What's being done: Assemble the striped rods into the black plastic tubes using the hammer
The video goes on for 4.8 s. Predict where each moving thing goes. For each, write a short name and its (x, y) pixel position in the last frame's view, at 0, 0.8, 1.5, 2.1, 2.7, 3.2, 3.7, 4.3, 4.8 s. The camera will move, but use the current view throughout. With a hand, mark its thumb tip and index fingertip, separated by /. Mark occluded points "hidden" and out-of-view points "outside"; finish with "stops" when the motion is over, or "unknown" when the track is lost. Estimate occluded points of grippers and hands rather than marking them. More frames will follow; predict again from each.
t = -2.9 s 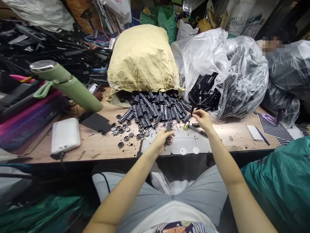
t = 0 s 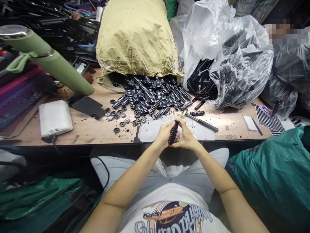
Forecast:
small hammer with yellow-green head: (199, 122) (198, 121) (173, 137) (198, 132) (198, 132) (198, 132) (198, 132) (198, 132) (199, 127)
black-and-white striped rod: (172, 133) (176, 128) (167, 131) hidden hidden hidden hidden hidden hidden
black plastic tube: (175, 132) (178, 126) (167, 130) hidden hidden hidden hidden hidden hidden
black-and-white striped rod: (162, 113) (162, 113) (162, 113) (165, 113) (165, 117) (167, 128) (170, 132) (175, 128) (174, 126)
black plastic tube: (200, 106) (200, 106) (200, 106) (200, 104) (172, 123) (174, 129) (172, 131) (175, 127) (175, 125)
left hand: (177, 120)/(178, 124) (173, 130)/(180, 127) (180, 134)/(182, 125) (160, 115)/(162, 113) (177, 117)/(169, 120) (169, 114)/(174, 115) (174, 117)/(175, 123) (177, 127)/(178, 120) (170, 129)/(176, 125)
right hand: (172, 144)/(175, 119) (200, 127)/(199, 131) (182, 141)/(184, 145) (198, 106)/(198, 105) (172, 135)/(174, 120) (169, 145)/(176, 112) (166, 148)/(175, 114) (168, 137)/(177, 118) (199, 128)/(198, 131)

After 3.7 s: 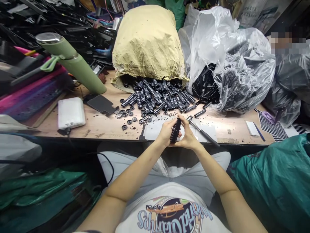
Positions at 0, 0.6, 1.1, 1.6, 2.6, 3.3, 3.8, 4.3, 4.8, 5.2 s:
small hammer with yellow-green head: (201, 132) (201, 132) (202, 127) (177, 135) (195, 134) (195, 134) (195, 134) (195, 134) (200, 133) (182, 134)
black plastic tube: (177, 130) (179, 127) (179, 126) (168, 131) hidden hidden hidden hidden hidden hidden
black-and-white striped rod: hidden hidden hidden hidden hidden (171, 128) (174, 131) (174, 130) (179, 129) (173, 130)
black plastic tube: hidden hidden hidden hidden (191, 107) (179, 127) (177, 129) (175, 127) (181, 128) (173, 128)
left hand: (179, 117)/(179, 123) (181, 128)/(181, 121) (174, 130)/(180, 126) (185, 137)/(185, 126) unknown
right hand: (169, 147)/(179, 115) (171, 137)/(181, 119) (201, 130)/(200, 133) (182, 137)/(182, 140) (194, 107)/(193, 107) (175, 140)/(180, 111) (173, 143)/(177, 116) (174, 136)/(178, 121) (200, 134)/(199, 138) (185, 134)/(183, 137)

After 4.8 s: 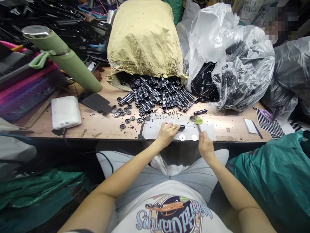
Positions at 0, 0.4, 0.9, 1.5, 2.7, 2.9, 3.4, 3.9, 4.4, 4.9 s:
small hammer with yellow-green head: (200, 132) (182, 133) (192, 128) (197, 135) (197, 135) (197, 135) (197, 135) (201, 128) (184, 135) (175, 137)
black plastic tube: (180, 127) (172, 127) (176, 129) (176, 129) hidden hidden hidden hidden hidden hidden
black-and-white striped rod: hidden hidden hidden hidden (170, 129) (172, 131) (172, 127) (180, 129) (171, 131) (169, 128)
black plastic tube: hidden hidden (189, 106) (190, 105) (175, 129) (175, 129) (174, 124) (181, 128) (171, 129) (169, 127)
left hand: (177, 130)/(181, 126) (183, 137)/(182, 125) (174, 105)/(171, 101) unknown
right hand: (199, 132)/(198, 136) (184, 133)/(182, 136) (193, 123)/(194, 125) (194, 98)/(196, 97) (169, 145)/(176, 113) (170, 146)/(175, 115) (169, 136)/(173, 117) (201, 130)/(200, 133) (186, 137)/(185, 140) (177, 135)/(179, 135)

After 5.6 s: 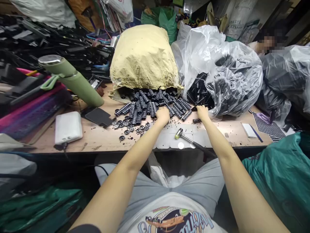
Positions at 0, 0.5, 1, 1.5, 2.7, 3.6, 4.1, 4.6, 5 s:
small hammer with yellow-green head: (194, 143) (194, 143) (194, 143) (194, 143) (176, 142) (192, 144) stops
black-and-white striped rod: (165, 115) (171, 124) (170, 133) (170, 138) (168, 139) hidden hidden hidden hidden
black plastic tube: (196, 109) (180, 124) (175, 135) (173, 137) (168, 138) hidden hidden hidden hidden
black-and-white striped rod: hidden hidden hidden hidden hidden hidden (171, 123) (169, 135) (161, 135)
black plastic tube: hidden hidden hidden hidden hidden (193, 109) (179, 123) (174, 135) (182, 137)
left hand: (166, 114)/(164, 109) (182, 123)/(177, 125) (172, 122)/(175, 123) (174, 125)/(177, 128) (183, 145)/(182, 133) unknown
right hand: (199, 109)/(196, 109) (176, 132)/(179, 113) (174, 146)/(175, 119) (169, 148)/(173, 123) (180, 145)/(180, 149) (196, 109)/(193, 108) (176, 128)/(178, 113) (171, 149)/(175, 119) (176, 152)/(182, 125)

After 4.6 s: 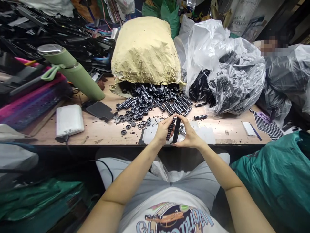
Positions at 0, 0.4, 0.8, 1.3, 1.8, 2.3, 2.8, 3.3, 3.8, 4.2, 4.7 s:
small hammer with yellow-green head: (186, 136) (186, 136) (186, 136) (186, 136) (186, 136) (186, 136) (210, 135) (204, 135) (193, 134) (188, 138) (200, 138)
black-and-white striped rod: (170, 130) (162, 131) (165, 126) (170, 134) (172, 136) (179, 133) (178, 132) (176, 131) (169, 135) (169, 132) hidden
black plastic tube: (176, 130) (183, 132) (186, 130) (174, 134) (175, 135) (180, 131) (180, 131) (178, 130) (169, 133) (169, 131) hidden
black-and-white striped rod: (201, 117) (201, 117) (201, 117) (201, 117) (201, 117) (201, 117) (201, 117) (201, 117) (201, 117) (201, 117) (205, 112)
left hand: (173, 117)/(176, 114) (160, 136)/(160, 129) (167, 118)/(169, 117) (173, 119)/(174, 124) (177, 119)/(177, 126) (181, 134)/(181, 126) (175, 135)/(183, 130) (173, 132)/(178, 129) (187, 143)/(183, 128) (179, 135)/(182, 128) (189, 157)/(192, 150)
right hand: (173, 144)/(178, 115) (177, 146)/(184, 120) (183, 140)/(187, 119) (170, 149)/(174, 120) (171, 152)/(176, 120) (174, 144)/(180, 124) (211, 139)/(212, 141) (203, 146)/(201, 148) (197, 148)/(194, 147) (192, 147)/(194, 149) (205, 114)/(205, 113)

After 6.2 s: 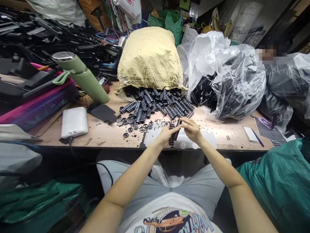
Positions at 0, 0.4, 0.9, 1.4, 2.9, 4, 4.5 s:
small hammer with yellow-green head: (202, 143) (202, 143) (202, 143) (202, 143) (185, 139) (199, 138) (199, 138)
black plastic tube: (177, 129) (176, 132) (176, 138) (177, 138) (170, 137) hidden hidden
black plastic tube: hidden hidden hidden hidden hidden (194, 100) (185, 125)
left hand: (181, 126)/(179, 127) (179, 130)/(177, 130) (173, 126)/(176, 128) (178, 127)/(180, 131) (184, 140)/(184, 132) unknown
right hand: (182, 128)/(178, 125) (174, 141)/(175, 120) (173, 150)/(176, 125) (173, 149)/(178, 125) (187, 143)/(187, 147) (195, 104)/(195, 103) (180, 135)/(185, 113)

